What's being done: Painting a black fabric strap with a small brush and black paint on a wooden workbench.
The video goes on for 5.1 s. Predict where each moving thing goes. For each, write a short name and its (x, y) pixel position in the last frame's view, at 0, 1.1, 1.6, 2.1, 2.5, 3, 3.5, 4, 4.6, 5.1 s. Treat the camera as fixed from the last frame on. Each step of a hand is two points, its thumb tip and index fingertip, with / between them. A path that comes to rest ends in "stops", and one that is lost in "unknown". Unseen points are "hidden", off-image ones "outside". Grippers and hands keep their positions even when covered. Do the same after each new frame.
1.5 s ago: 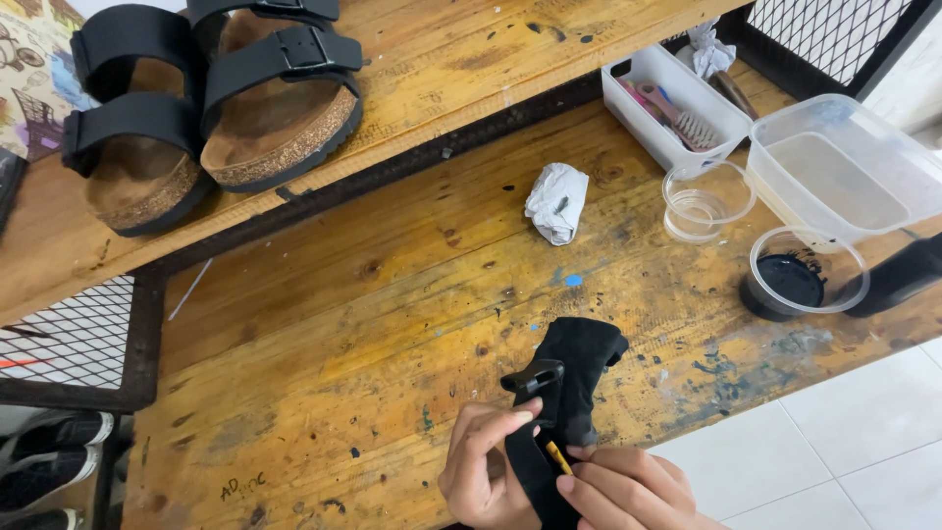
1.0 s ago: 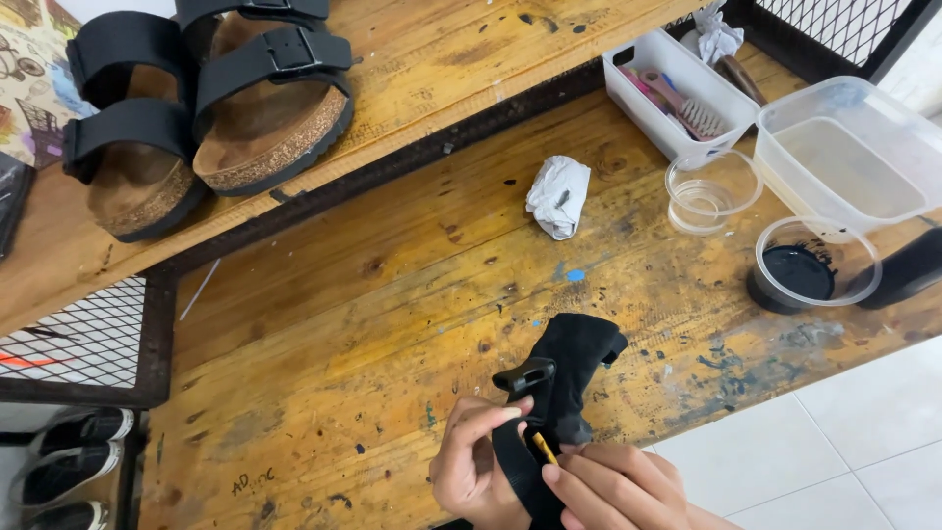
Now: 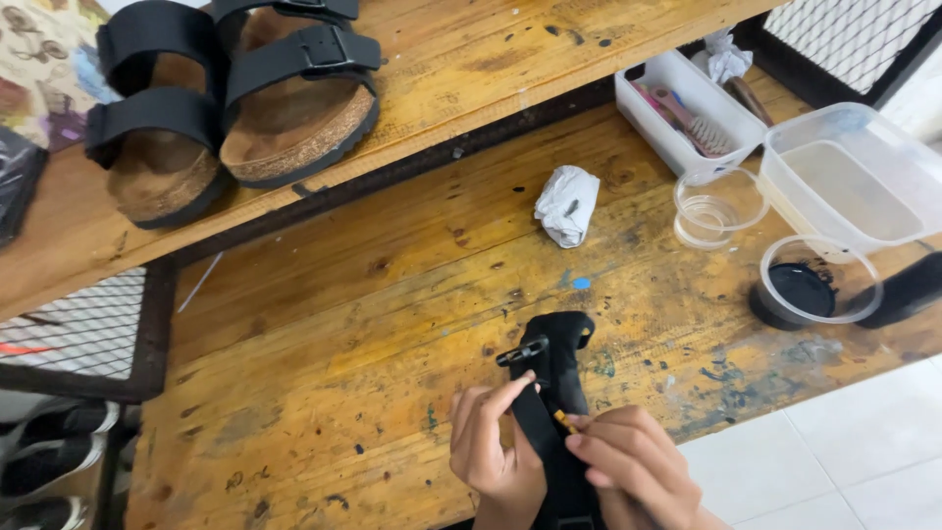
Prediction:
black padded fabric strap with buckle: (556, 395) hidden (498, 357) (490, 340) (474, 336) (467, 335) (474, 335) (476, 331) (487, 342) (488, 341)
small paintbrush with gold ferrule: (564, 421) (845, 274) (922, 302) (568, 438) (531, 416) (525, 414) (523, 415) (509, 413) (501, 420) (511, 416)
right hand: (605, 473)/(577, 443) (800, 263)/(811, 262) (855, 250)/(860, 266) (593, 475)/(590, 458) (544, 434)/(541, 427) (536, 440)/(530, 425) (534, 441)/(531, 431) (520, 453)/(517, 427) (521, 469)/(509, 432) (533, 442)/(523, 430)

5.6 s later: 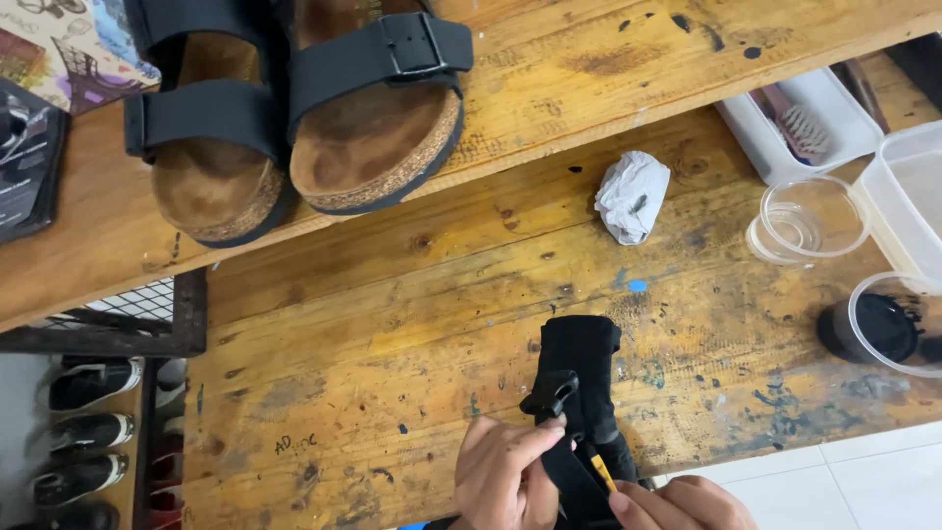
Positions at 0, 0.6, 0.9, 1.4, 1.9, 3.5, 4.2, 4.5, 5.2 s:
black padded fabric strap with buckle: (577, 409) (576, 416) (579, 422) (592, 427) (599, 421) (558, 377) (559, 403) (554, 410) (545, 413)
small paintbrush with gold ferrule: (603, 473) (616, 470) (629, 478) (632, 468) (679, 495) outside (649, 496) (609, 486) (606, 483)
left hand: (546, 426)/(559, 428) (523, 445)/(564, 436) (531, 451)/(576, 444) (574, 523)/(590, 453) (584, 500)/(595, 456) (547, 460)/(555, 423) (552, 453)/(537, 444) (544, 458)/(532, 448) (533, 484)/(521, 458)
right hand: (623, 517)/(617, 484) (628, 518)/(629, 485) (646, 512)/(651, 494) (661, 506)/(658, 500) (715, 522)/outside (933, 334)/(939, 333) outside/(655, 527) (618, 518)/(617, 517) (616, 520)/(614, 506)

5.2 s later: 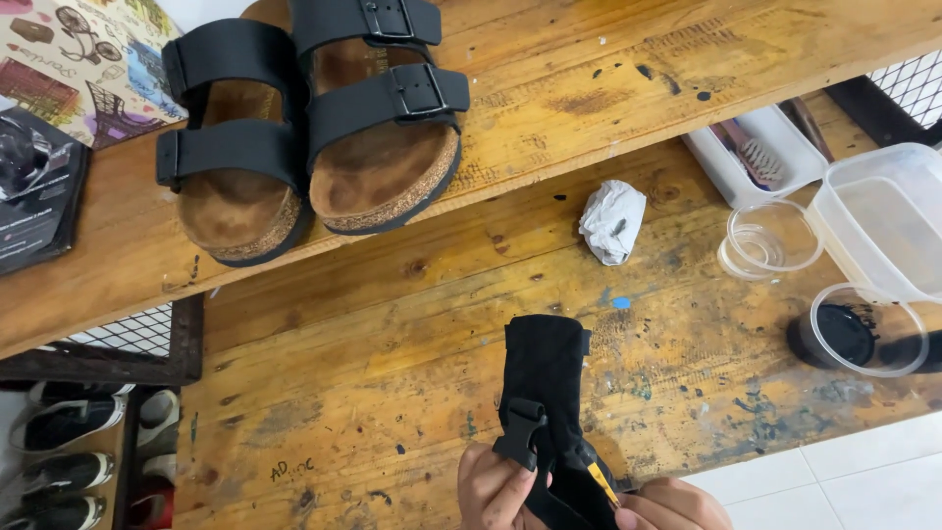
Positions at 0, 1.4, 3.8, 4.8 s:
black padded fabric strap with buckle: (543, 412) (542, 417) (528, 401) (550, 413)
small paintbrush with gold ferrule: (602, 484) (597, 488) outside (599, 497)
left hand: (534, 480)/(522, 454) (544, 501)/(527, 468) (517, 485)/(515, 443) (537, 458)/(524, 458)
right hand: (613, 519)/(611, 505) (611, 528)/(610, 509) (933, 388)/(931, 401) (616, 521)/(611, 518)

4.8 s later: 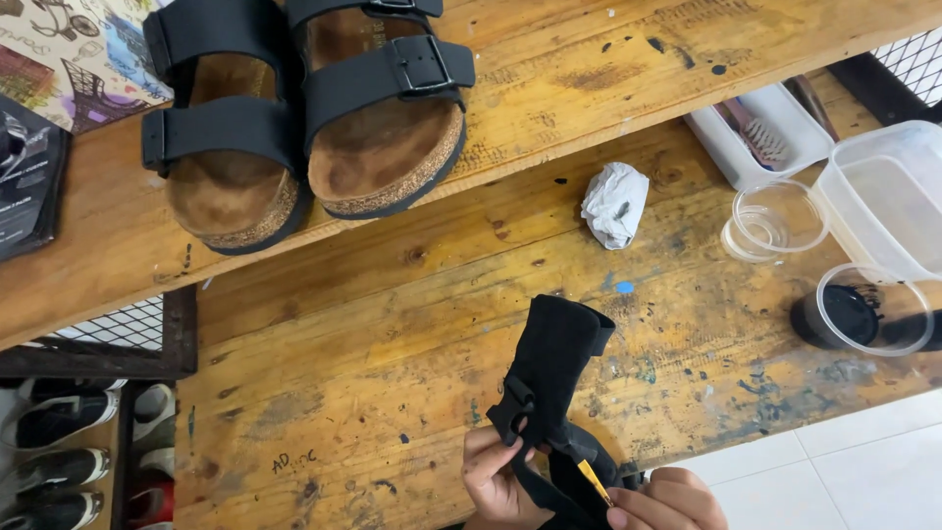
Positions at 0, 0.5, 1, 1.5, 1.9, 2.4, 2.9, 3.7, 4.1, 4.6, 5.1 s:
black padded fabric strap with buckle: (543, 397) (540, 400) (534, 401) (532, 403) (532, 403) (533, 402) (531, 401) (501, 381) (506, 372) (519, 371) (548, 377)
small paintbrush with gold ferrule: (593, 480) (591, 476) (590, 468) (584, 475) (582, 477) (589, 476) (587, 478) outside (931, 333) (928, 331) outside
left hand: (530, 443)/(517, 443) (519, 444)/(511, 449) (512, 446)/(507, 450) (507, 448)/(504, 453) (513, 448)/(506, 452) (510, 446)/(506, 451) (507, 447)/(504, 453) (499, 419)/(516, 432) (503, 429)/(510, 416) (526, 439)/(507, 413) (542, 427)/(529, 424)
right hand: (610, 503)/(606, 500) (610, 503)/(610, 499) (629, 504)/(614, 482) (620, 502)/(609, 487) (608, 500)/(603, 495) (617, 499)/(611, 495) (613, 503)/(607, 501) (914, 336)/(922, 344) (883, 307)/(893, 308) (879, 310)/(889, 309) outside

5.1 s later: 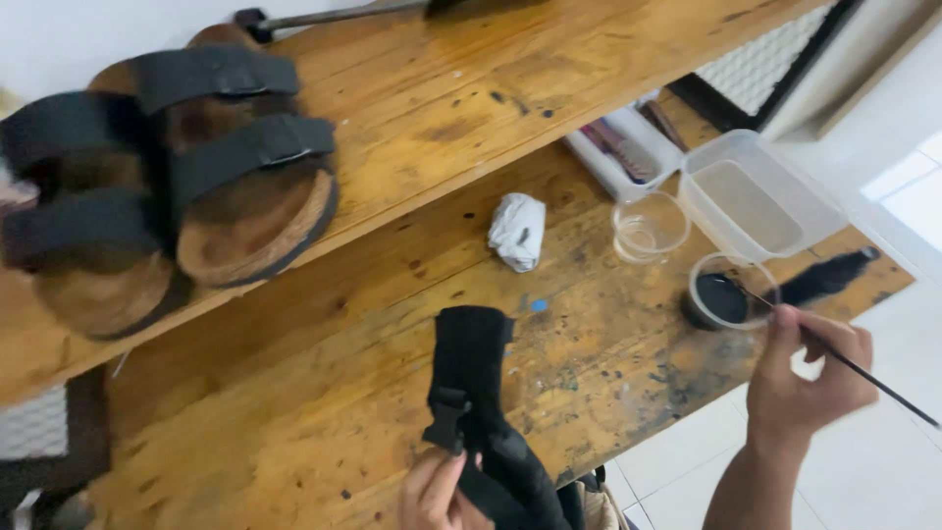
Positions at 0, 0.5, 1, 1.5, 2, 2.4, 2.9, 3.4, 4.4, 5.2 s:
black padded fabric strap with buckle: (471, 406) (484, 420) (467, 424) (456, 430) (455, 432) (457, 429) (461, 428) stops
small paintbrush with gold ferrule: (829, 349) (569, 490) (540, 480) (531, 474) (536, 479) (540, 473) (535, 472) (524, 475) (539, 471) (536, 482)
left hand: (472, 457)/(458, 456) (459, 495)/(485, 467) (448, 490)/(475, 472) (433, 490)/(465, 476) (431, 493)/(463, 480) (435, 492)/(467, 478) (436, 489)/(470, 475) (437, 500)/(471, 478) (434, 502)/(468, 476) (440, 491)/(473, 472)
right hand: (789, 307)/(789, 324) (584, 526)/(581, 515) outside/(554, 504) outside/(545, 501) outside/(553, 501) (567, 523)/(556, 495) (559, 525)/(552, 498) outside/(540, 504) (571, 519)/(559, 490) outside/(554, 505)

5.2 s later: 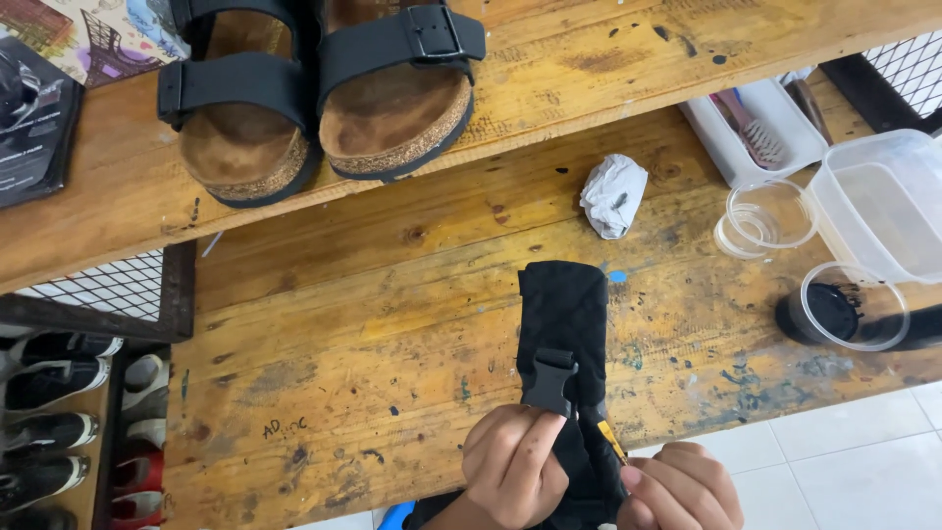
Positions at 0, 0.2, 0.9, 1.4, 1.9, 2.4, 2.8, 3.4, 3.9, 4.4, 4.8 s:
black padded fabric strap with buckle: (564, 367) (567, 366) (546, 351) (529, 333) (532, 332) (530, 331) (531, 333) (524, 341) (529, 348) stops
small paintbrush with gold ferrule: (612, 440) (609, 431) (940, 413) (910, 325) (895, 316) (934, 337) (941, 404) (750, 414) (590, 421) (581, 413) (582, 413)
left hand: (526, 422)/(562, 413) (527, 422)/(570, 412) (515, 397)/(547, 379) (516, 386)/(525, 363) (512, 378)/(529, 363) (514, 380)/(528, 365) (511, 379)/(527, 364) (508, 381)/(514, 374) (504, 383)/(512, 383) stops
right hand: (635, 492)/(626, 466) (632, 489)/(621, 461) (918, 369)/(907, 377) (865, 301)/(867, 301) (857, 298)/(859, 301) (892, 299)/(901, 306) (905, 337)/(904, 352) (853, 437)/(822, 442) (621, 467)/(613, 446) (610, 456)/(604, 436) (613, 456)/(607, 435)

